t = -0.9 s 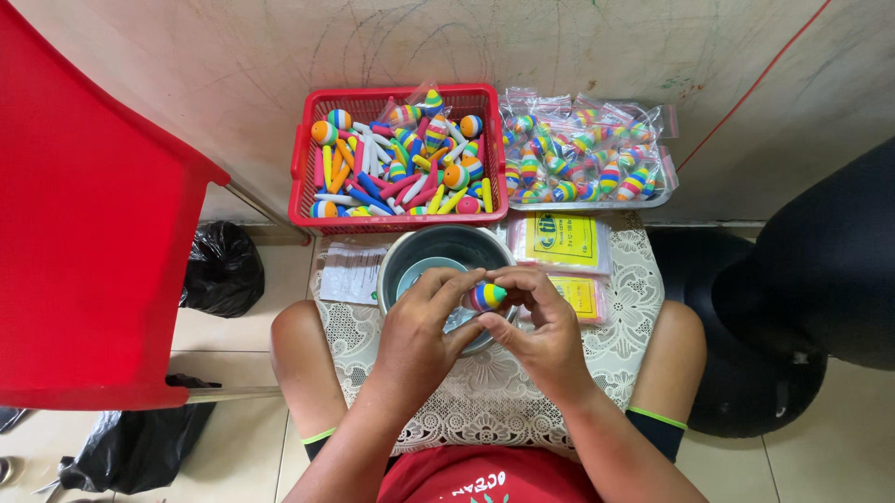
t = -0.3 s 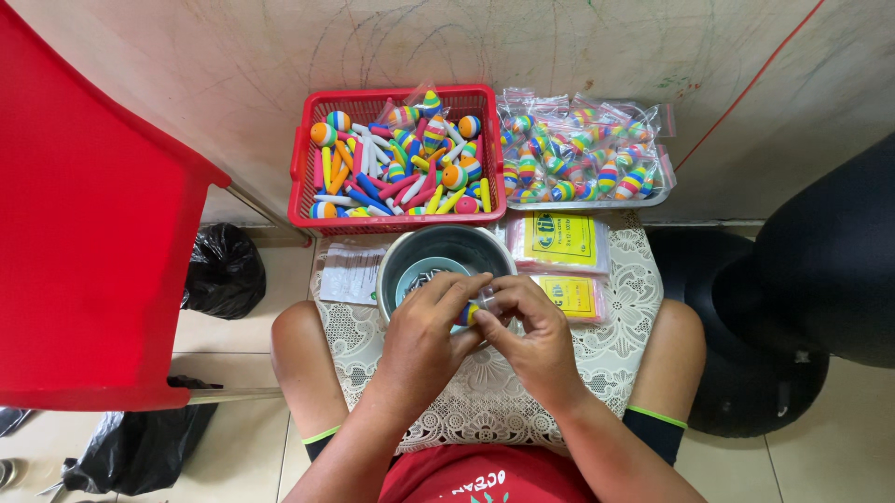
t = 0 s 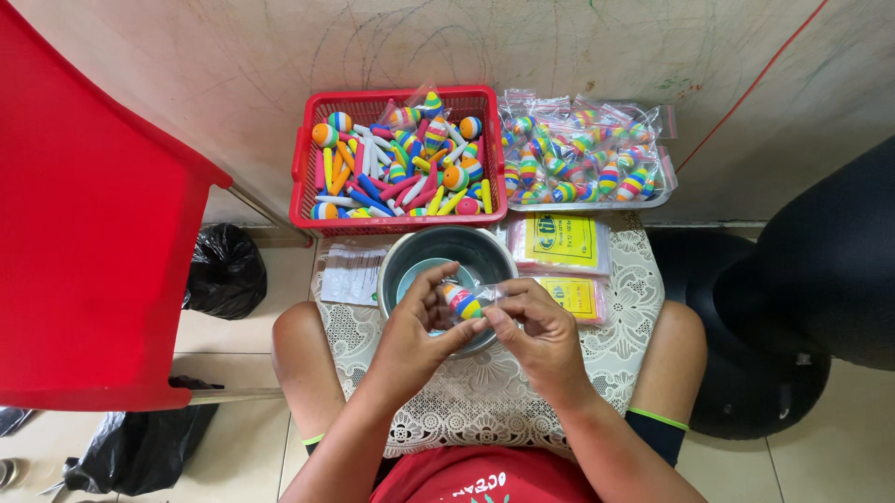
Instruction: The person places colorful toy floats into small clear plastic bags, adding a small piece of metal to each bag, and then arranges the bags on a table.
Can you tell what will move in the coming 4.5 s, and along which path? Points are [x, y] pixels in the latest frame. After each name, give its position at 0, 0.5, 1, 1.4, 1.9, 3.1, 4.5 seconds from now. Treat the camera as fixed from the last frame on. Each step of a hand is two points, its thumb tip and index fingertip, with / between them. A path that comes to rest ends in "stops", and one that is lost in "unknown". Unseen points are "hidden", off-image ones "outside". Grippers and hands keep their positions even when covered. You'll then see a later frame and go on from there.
rainbow-striped toy float: [463, 302] [453, 306] [450, 303] [459, 319] [482, 323] [483, 334] [487, 344]
small clear plastic bag: [471, 299] [465, 304] [467, 303] [476, 311] [482, 313] [484, 327] [488, 336]
left hand: [483, 328]/[457, 267] [479, 313]/[476, 300] [472, 307]/[470, 292] [467, 311]/[465, 305] [480, 312]/[476, 305] [487, 314]/[486, 310] [488, 321]/[486, 326]
right hand: [492, 312]/[485, 321] [491, 314]/[477, 319] [482, 325]/[475, 319] [494, 321]/[506, 295] [497, 313]/[498, 313] [494, 319]/[490, 320] [493, 332]/[489, 333]

